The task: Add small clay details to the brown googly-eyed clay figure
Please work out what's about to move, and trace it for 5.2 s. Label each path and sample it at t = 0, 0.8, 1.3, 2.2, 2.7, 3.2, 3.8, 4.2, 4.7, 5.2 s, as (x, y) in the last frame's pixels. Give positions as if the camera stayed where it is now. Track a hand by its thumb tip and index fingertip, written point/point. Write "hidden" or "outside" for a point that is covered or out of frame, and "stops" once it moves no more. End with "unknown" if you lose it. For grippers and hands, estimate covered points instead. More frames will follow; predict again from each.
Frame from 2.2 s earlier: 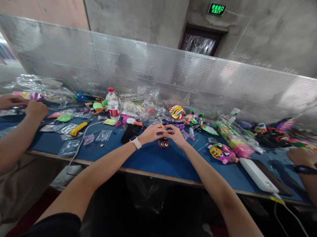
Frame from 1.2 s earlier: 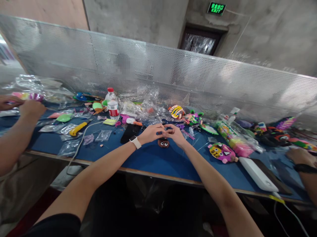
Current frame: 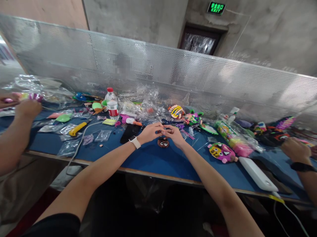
brown googly-eyed clay figure: (163, 143) (163, 143) (163, 143) (163, 143) (163, 143) (163, 143) (165, 142) (164, 143) (165, 138) (166, 136)
left hand: (164, 133)/(165, 132) (165, 131)/(166, 131) (165, 131)/(166, 129) (168, 130)/(167, 128) (167, 130)/(167, 129) (166, 132)/(167, 131) (168, 142)/(165, 138) (168, 138)/(167, 136) (166, 134)/(166, 133) (165, 132)/(166, 131)
right hand: (161, 133)/(162, 127) (163, 131)/(162, 126) (164, 130)/(163, 125) (168, 128)/(164, 125) (165, 129)/(163, 125) (164, 132)/(163, 126) (169, 127)/(170, 124) (170, 126)/(171, 124) (169, 126)/(170, 124) (167, 128)/(168, 125)

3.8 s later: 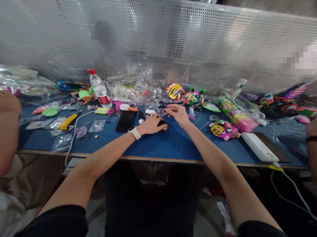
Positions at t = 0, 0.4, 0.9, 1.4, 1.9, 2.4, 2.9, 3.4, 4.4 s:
brown googly-eyed clay figure: (163, 126) (162, 128) (163, 123) (163, 120) (163, 120) (163, 120) (163, 119) (163, 118) (160, 115)
left hand: (166, 126)/(163, 122) (166, 122)/(164, 120) (163, 118)/(163, 117) (162, 116)/(164, 115) (163, 115)/(163, 113) (162, 115)/(161, 111) (162, 114)/(162, 111) (161, 112)/(165, 111) (159, 110)/(163, 108)

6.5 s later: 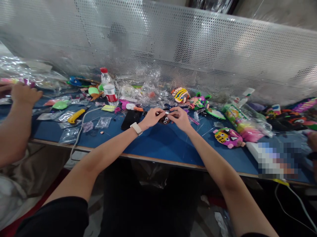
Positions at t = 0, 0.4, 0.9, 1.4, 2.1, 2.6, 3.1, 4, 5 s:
brown googly-eyed clay figure: (165, 119) (164, 123) (164, 129) (166, 131) stops
tiny white clay detail: (167, 113) (167, 117) (169, 123) (171, 130) stops
black clay lump: (145, 114) (145, 114) (145, 114) (146, 114) (147, 113) (147, 114) (152, 104) (162, 112) (163, 117)
left hand: (165, 113)/(166, 116) (166, 115)/(163, 120) (165, 114)/(164, 117) (155, 117)/(150, 119) (146, 116)/(149, 113) (146, 116)/(148, 113) (156, 106)/(157, 102) (162, 108)/(161, 114) (166, 111)/(161, 119)
right hand: (167, 116)/(170, 111) (165, 119)/(166, 115) (164, 124)/(164, 119) (166, 121)/(166, 123) (167, 123)/(166, 125) (166, 122)/(166, 124) (169, 114)/(167, 111) (170, 113)/(168, 113) (167, 116)/(165, 116)

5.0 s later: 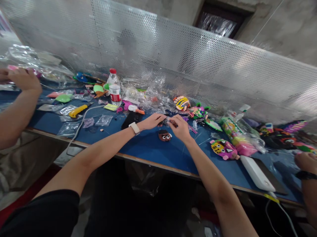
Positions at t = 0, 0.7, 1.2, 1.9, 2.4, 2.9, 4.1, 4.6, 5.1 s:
small white clay lump: (146, 125) (146, 125) (146, 125) (160, 119) (160, 120) (161, 118) hidden hidden hidden
black clay lump: (164, 121) (155, 117) (150, 115) hidden hidden hidden hidden hidden hidden
left hand: (168, 116)/(162, 123) (152, 109)/(151, 112) (150, 117)/(150, 113) (166, 120)/(166, 120) (166, 120)/(167, 120) (166, 118)/(166, 119) (165, 122)/(164, 123) (163, 123)/(161, 125) (159, 124)/(161, 125)
right hand: (168, 121)/(166, 121) (175, 116)/(173, 114) (171, 117)/(170, 118) (167, 120)/(168, 118) (167, 119)/(168, 121) (170, 117)/(172, 115) (167, 120)/(167, 121) stops

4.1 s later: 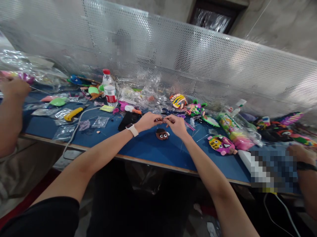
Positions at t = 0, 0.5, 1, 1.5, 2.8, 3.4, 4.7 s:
left hand: (162, 121)/(162, 122) (160, 122)/(159, 124) (156, 123)/(158, 124) (156, 124)/(157, 125) (157, 124)/(158, 124) (156, 127)/(159, 128) (165, 127)/(163, 123)
right hand: (163, 119)/(163, 120) (164, 119)/(163, 121) (163, 120)/(162, 120) (165, 117)/(162, 117) (162, 120)/(163, 121) (163, 120)/(162, 122) (164, 126)/(165, 119)

